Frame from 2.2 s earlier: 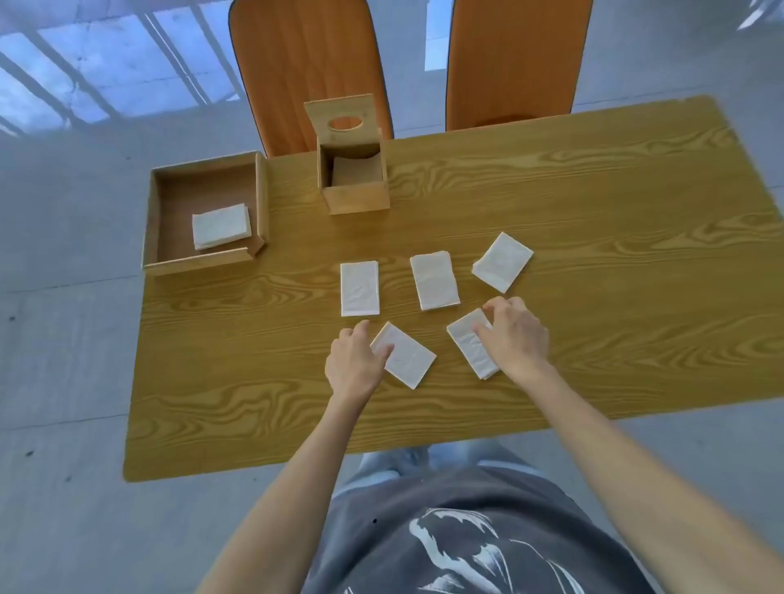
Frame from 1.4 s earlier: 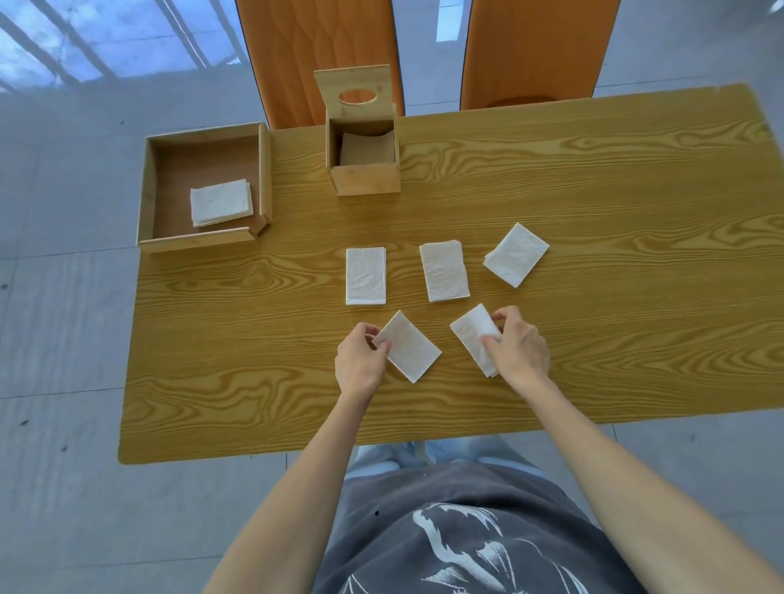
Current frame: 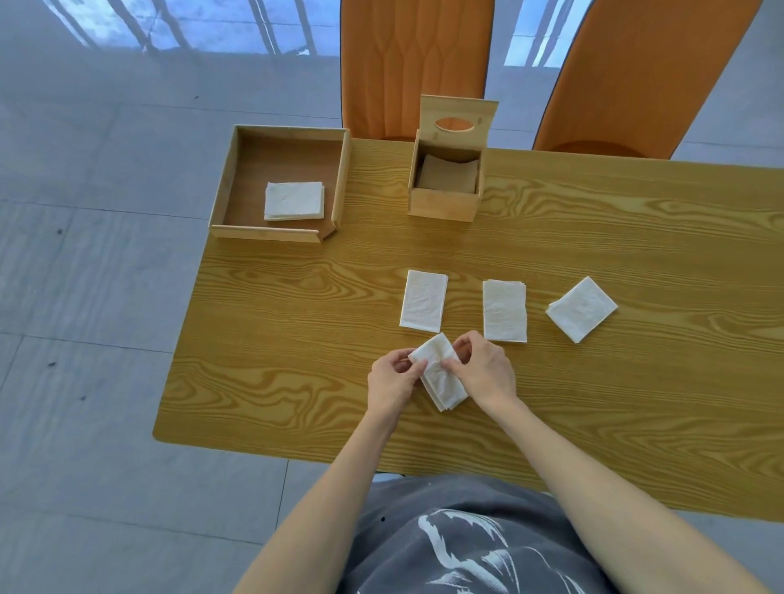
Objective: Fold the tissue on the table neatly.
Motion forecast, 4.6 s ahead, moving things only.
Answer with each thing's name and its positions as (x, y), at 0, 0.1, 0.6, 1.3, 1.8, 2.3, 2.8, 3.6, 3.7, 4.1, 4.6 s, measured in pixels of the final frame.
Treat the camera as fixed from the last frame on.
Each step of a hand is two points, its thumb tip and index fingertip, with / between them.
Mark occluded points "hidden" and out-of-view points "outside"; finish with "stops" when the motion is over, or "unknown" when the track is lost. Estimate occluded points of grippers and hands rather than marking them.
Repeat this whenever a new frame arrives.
folded white tissue: (440, 371) (440, 371) (413, 365) (404, 372) hidden hidden hidden hidden hidden hidden hidden
folded white tissue: (424, 300) (424, 300) (424, 300) (406, 326) (404, 355) (415, 348) (433, 341) hidden hidden hidden hidden
folded white tissue: (505, 310) (505, 310) (505, 310) (505, 310) (505, 310) (505, 310) (504, 309) (440, 336) (438, 338) (432, 341) (457, 335)
left hand: (427, 361)/(421, 354) (427, 366)/(421, 354) (395, 361)/(388, 349) (379, 353)/(376, 347) (369, 346)/(380, 349) (398, 343)/(389, 330) (416, 326)/(409, 318) (420, 331)/(408, 325) (420, 330)/(408, 325) (428, 339)/(412, 324) (451, 333)/(435, 315)
right hand: (444, 357)/(457, 348) (440, 355)/(457, 348) (416, 308)/(439, 307) (423, 339)/(425, 335) (422, 360)/(425, 359) (482, 322)/(491, 320) (504, 319)/(530, 320) (456, 346)/(457, 343) (453, 348)/(453, 347) (444, 349)/(450, 352) (554, 307)/(561, 313)

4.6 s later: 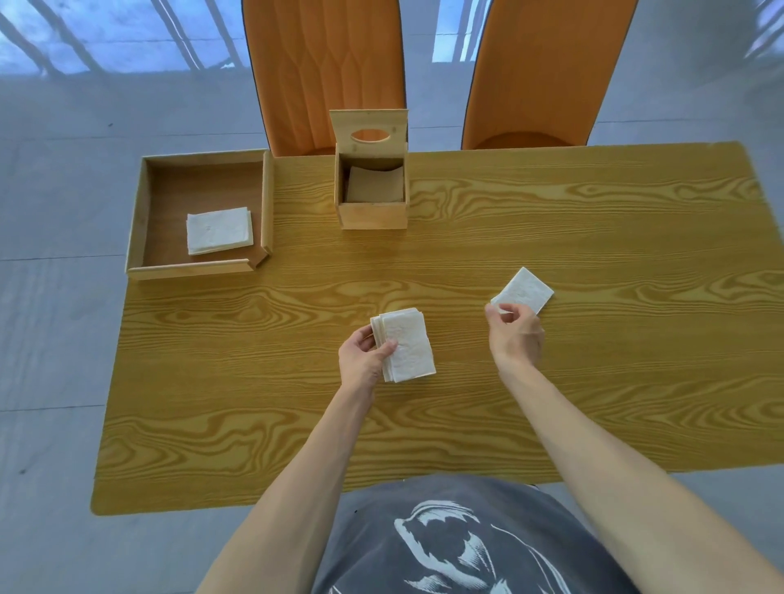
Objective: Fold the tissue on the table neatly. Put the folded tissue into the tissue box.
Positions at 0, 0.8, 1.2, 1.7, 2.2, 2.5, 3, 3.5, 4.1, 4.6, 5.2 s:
folded white tissue: (523, 294) (490, 292) (422, 338) (421, 336) (417, 337) (417, 347) (401, 278) (368, 172) (373, 179) stops
left hand: (398, 345)/(381, 328) (404, 338)/(388, 326) (398, 334)/(389, 328) (420, 343)/(410, 326) (396, 350)/(394, 324) (401, 360)/(406, 332) (380, 286)/(382, 272) (344, 176)/(346, 159) (345, 150)/(347, 165) (344, 153)/(328, 154) (223, 180)/(215, 184)
right hand: (494, 303)/(502, 307) (499, 311)/(503, 311) (436, 354)/(442, 350) (431, 354)/(448, 335) (433, 345)/(432, 331) (434, 357)/(434, 334) (427, 285)/(424, 273) (395, 181)/(388, 161) (398, 161)/(405, 162) (399, 167)/(414, 157) (309, 168)/(315, 168)

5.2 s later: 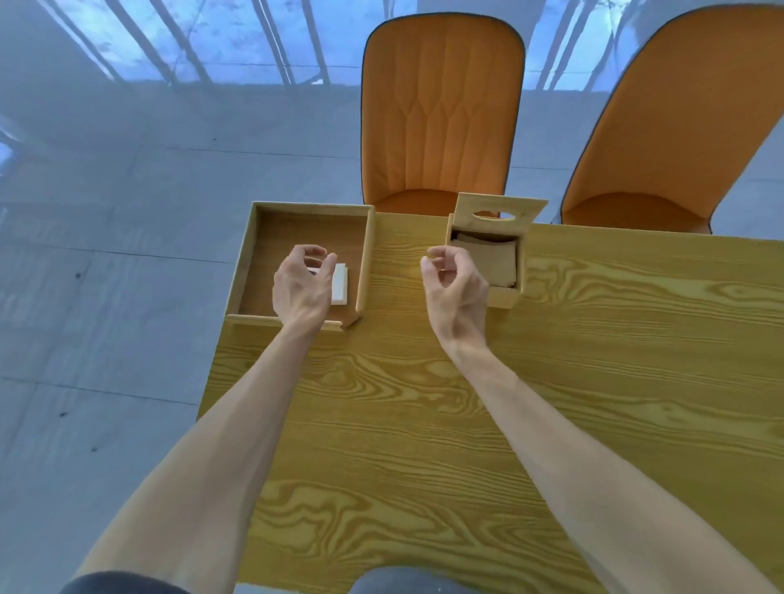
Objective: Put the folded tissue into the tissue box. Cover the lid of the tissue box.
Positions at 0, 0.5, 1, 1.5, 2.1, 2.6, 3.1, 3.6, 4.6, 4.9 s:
stack of white tissues: (328, 283) (328, 283) (313, 282) (314, 279) (338, 272) (430, 296) (479, 258) stops
left hand: (333, 251)/(323, 251) (287, 271)/(262, 266) (297, 284)/(278, 282) (300, 282)/(288, 279) (316, 276)/(316, 267) (401, 290)/(414, 289) (451, 247)/(443, 246) (458, 245)/(451, 244) (465, 200)/(444, 230) (462, 205)/(440, 233)
right hand: (428, 256)/(432, 253) (315, 292)/(324, 283) (316, 295)/(315, 286) (313, 298)/(313, 288) (350, 275)/(355, 283) (460, 296)/(449, 301) (514, 251)/(518, 254) (512, 256)/(530, 244) (540, 195)/(532, 226) (539, 204)/(534, 228)

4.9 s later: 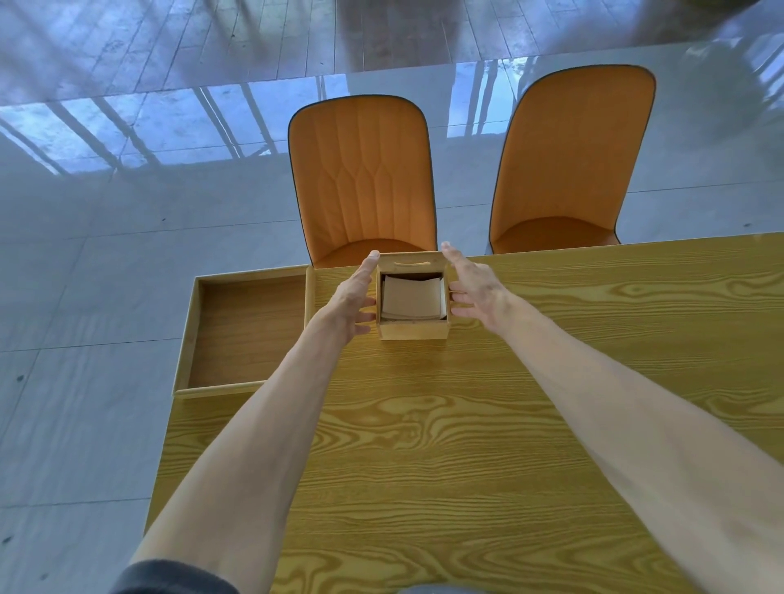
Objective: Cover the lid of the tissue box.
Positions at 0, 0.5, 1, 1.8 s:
wooden tissue box lid with oval hole: (412, 262) (411, 275) (413, 289) (412, 292)
left hand: (379, 255)/(371, 280) (382, 291)/(383, 299) (385, 320)/(376, 308) (386, 327)/(374, 311)
right hand: (443, 245)/(451, 264) (441, 272)/(444, 288) (443, 306)/(456, 297) (443, 313)/(456, 299)

